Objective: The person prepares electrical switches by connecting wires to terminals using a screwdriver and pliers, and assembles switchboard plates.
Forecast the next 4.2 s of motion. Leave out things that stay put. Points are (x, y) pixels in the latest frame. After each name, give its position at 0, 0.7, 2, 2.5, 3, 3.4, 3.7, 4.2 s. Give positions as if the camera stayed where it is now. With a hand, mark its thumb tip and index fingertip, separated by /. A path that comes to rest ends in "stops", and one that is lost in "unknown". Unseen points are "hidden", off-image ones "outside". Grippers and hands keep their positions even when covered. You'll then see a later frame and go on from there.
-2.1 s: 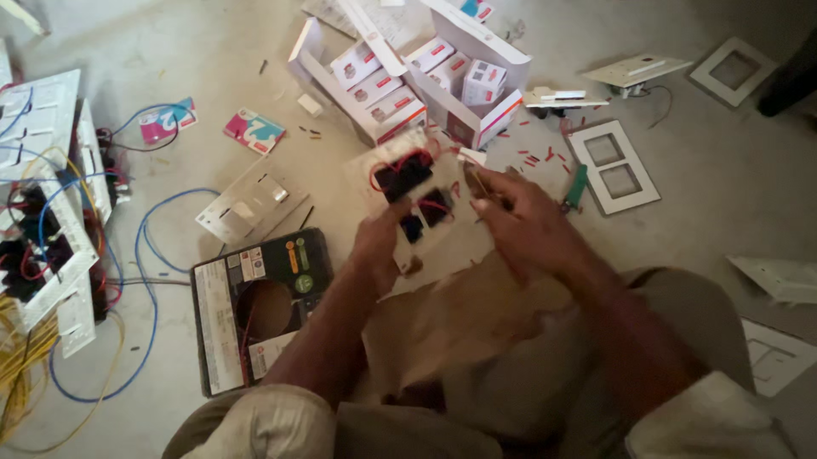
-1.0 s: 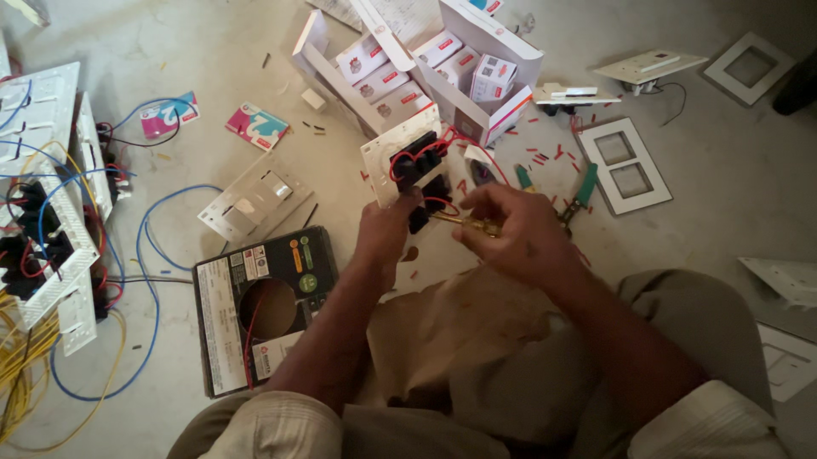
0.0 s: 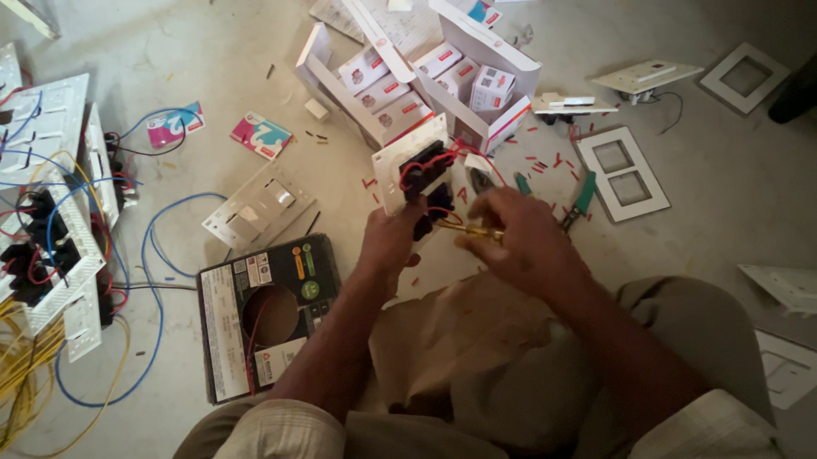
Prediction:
right hand: (462, 240)/(478, 220) (460, 239)/(478, 229) (458, 248)/(480, 231) (458, 234)/(476, 232) (461, 233)/(479, 239) (464, 243)/(473, 242) (461, 252)/(472, 235) (453, 246)/(466, 235)

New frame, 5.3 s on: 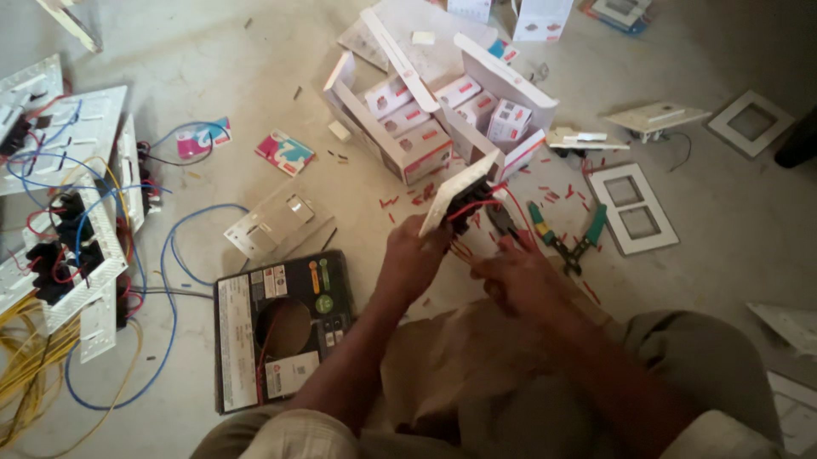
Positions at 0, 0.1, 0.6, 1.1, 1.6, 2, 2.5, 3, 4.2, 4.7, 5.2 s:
white switchboard plate with black modules and red wires: (458, 199) (452, 197) (450, 196) (438, 192) (449, 198) (450, 196) (421, 221) (442, 253) (451, 263) (478, 270) (485, 310)
yellow tester screwdriver: (468, 259) (466, 255) (466, 254) (472, 248) (480, 252) (478, 248) (497, 237) (489, 266) (503, 264) (546, 254) (566, 279)
left hand: (444, 230)/(442, 235) (441, 225)/(439, 242) (439, 223)/(439, 237) (437, 217)/(442, 233) (447, 226)/(454, 233) (446, 224)/(450, 233) (402, 217)/(412, 228) (416, 252)/(392, 252) (425, 249)/(399, 228) (431, 264)/(423, 237) (434, 309)/(435, 287)
right hand: (479, 257)/(479, 273) (475, 263)/(478, 268) (473, 260)/(478, 258) (480, 258)/(482, 245) (490, 253)/(498, 258) (486, 249)/(495, 255) (474, 258)/(503, 242) (478, 282)/(490, 259) (485, 295)/(494, 260) (528, 263)/(517, 253) (540, 285)/(527, 277)

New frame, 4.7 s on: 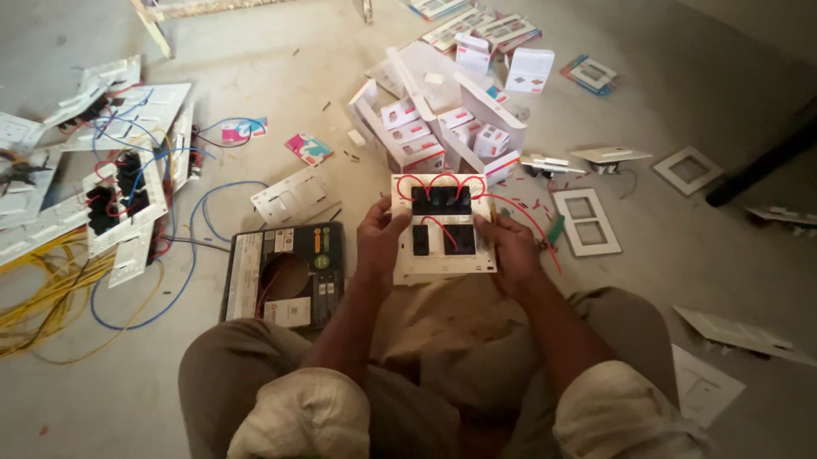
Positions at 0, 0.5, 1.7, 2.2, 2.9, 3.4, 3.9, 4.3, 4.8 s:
white switchboard plate with black modules and red wires: (442, 226) (441, 246) (430, 198) (422, 185) (423, 193) (429, 191) (426, 195) (427, 199) (437, 202)
yellow tester screwdriver: (494, 217) (501, 224) (477, 189) (470, 173) (469, 177) hidden hidden hidden hidden
left hand: (407, 215)/(403, 198) (403, 239)/(406, 227) (408, 180)/(409, 180) (394, 166)/(402, 168) (391, 173)/(400, 177) (409, 174)/(406, 172) (421, 187)/(421, 191) (424, 210)/(409, 196) (446, 245)/(385, 178)
right hand: (480, 222)/(473, 216) (482, 227)/(475, 223) (457, 191)/(449, 179) (455, 175)/(442, 171) (461, 186)/(447, 182) (466, 183)/(451, 189) (452, 188)/(444, 187) (454, 191)/(445, 189) (459, 190)/(453, 192)

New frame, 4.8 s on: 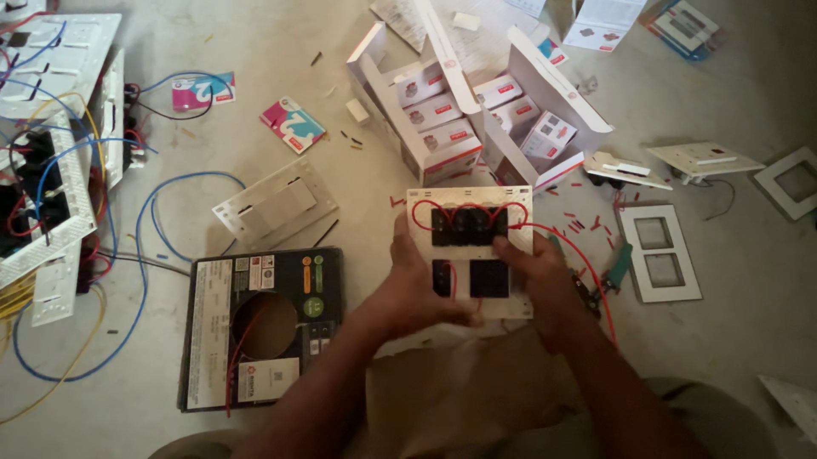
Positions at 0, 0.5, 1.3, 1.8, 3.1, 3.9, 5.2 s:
white switchboard plate with black modules and red wires: (470, 252) (482, 247) (468, 262) (488, 250) (482, 244) (464, 256) (461, 265)
left hand: (478, 315)/(397, 209) (472, 299)/(455, 245) (454, 296)/(460, 294) (458, 263)/(453, 264) (456, 235)/(429, 211) (459, 269)/(423, 229) (420, 218)/(435, 242)
right hand: (503, 241)/(492, 235) (533, 225)/(516, 238) (509, 233)/(490, 254) (539, 231)/(519, 239) (539, 219)/(512, 228) (516, 236)/(494, 244) (509, 240)/(489, 246)

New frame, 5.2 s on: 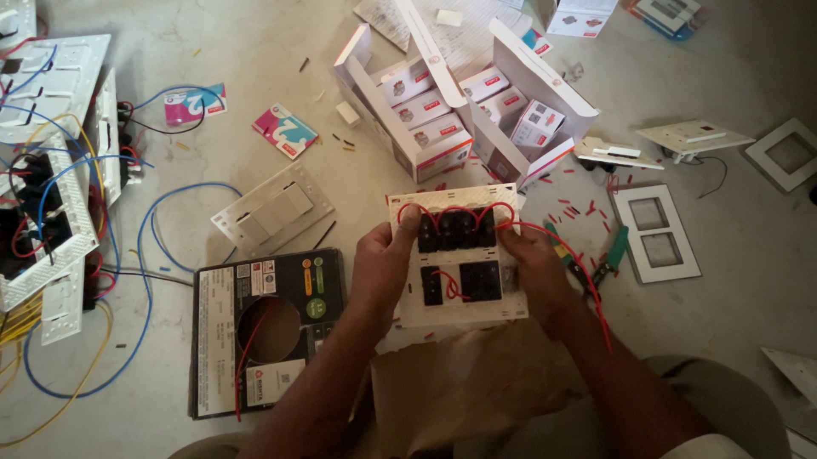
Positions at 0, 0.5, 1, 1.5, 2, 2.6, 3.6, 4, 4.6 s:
white switchboard plate with black modules and red wires: (457, 255) (457, 256) (455, 259) (444, 258) (416, 231) (415, 234) (419, 237) stops
yellow tester screwdriver: hidden hidden hidden hidden (561, 193) (552, 204) (508, 216) stops
left hand: (412, 211)/(429, 234) (412, 210)/(430, 236) (425, 217)/(425, 244) (418, 217)/(421, 224) (400, 208)/(395, 205) (403, 211)/(397, 205) (413, 213)/(408, 212) stops
right hand: (503, 227)/(484, 235) (505, 228)/(483, 234) (503, 231)/(484, 236) (496, 225)/(485, 230) (554, 187)/(535, 203) (520, 220)/(540, 210) (479, 247)/(475, 242) stops

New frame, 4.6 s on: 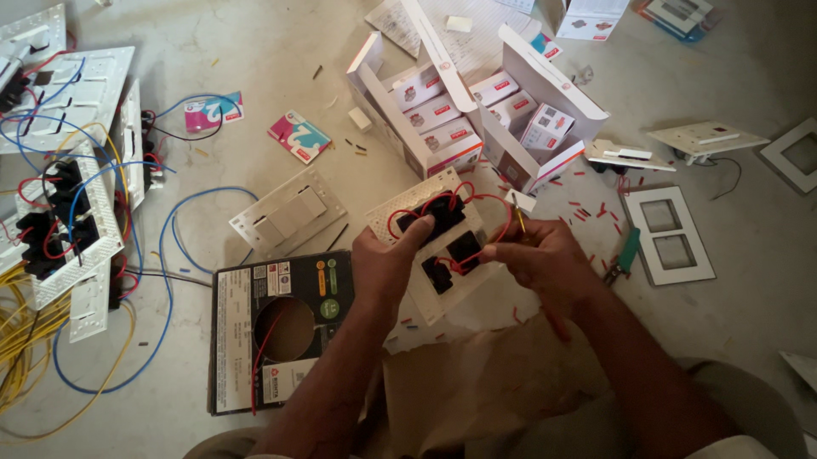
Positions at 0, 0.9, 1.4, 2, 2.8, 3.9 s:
white switchboard plate with black modules and red wires: (433, 245) (436, 248) (443, 249) (464, 278) (473, 271) (471, 303)
yellow tester screwdriver: (521, 222) (518, 226) (553, 205) hidden hidden (535, 229)
left hand: (427, 221)/(421, 222) (431, 225)/(422, 227) (432, 230)/(429, 226) (435, 229)/(448, 232) (417, 210)/(459, 220) (457, 244)/(466, 251)
right hand: (491, 253)/(487, 247) (492, 256)/(488, 250) (533, 215)/(523, 217) (528, 203)/(505, 234) (536, 202)/(512, 230) (507, 237)/(497, 239)

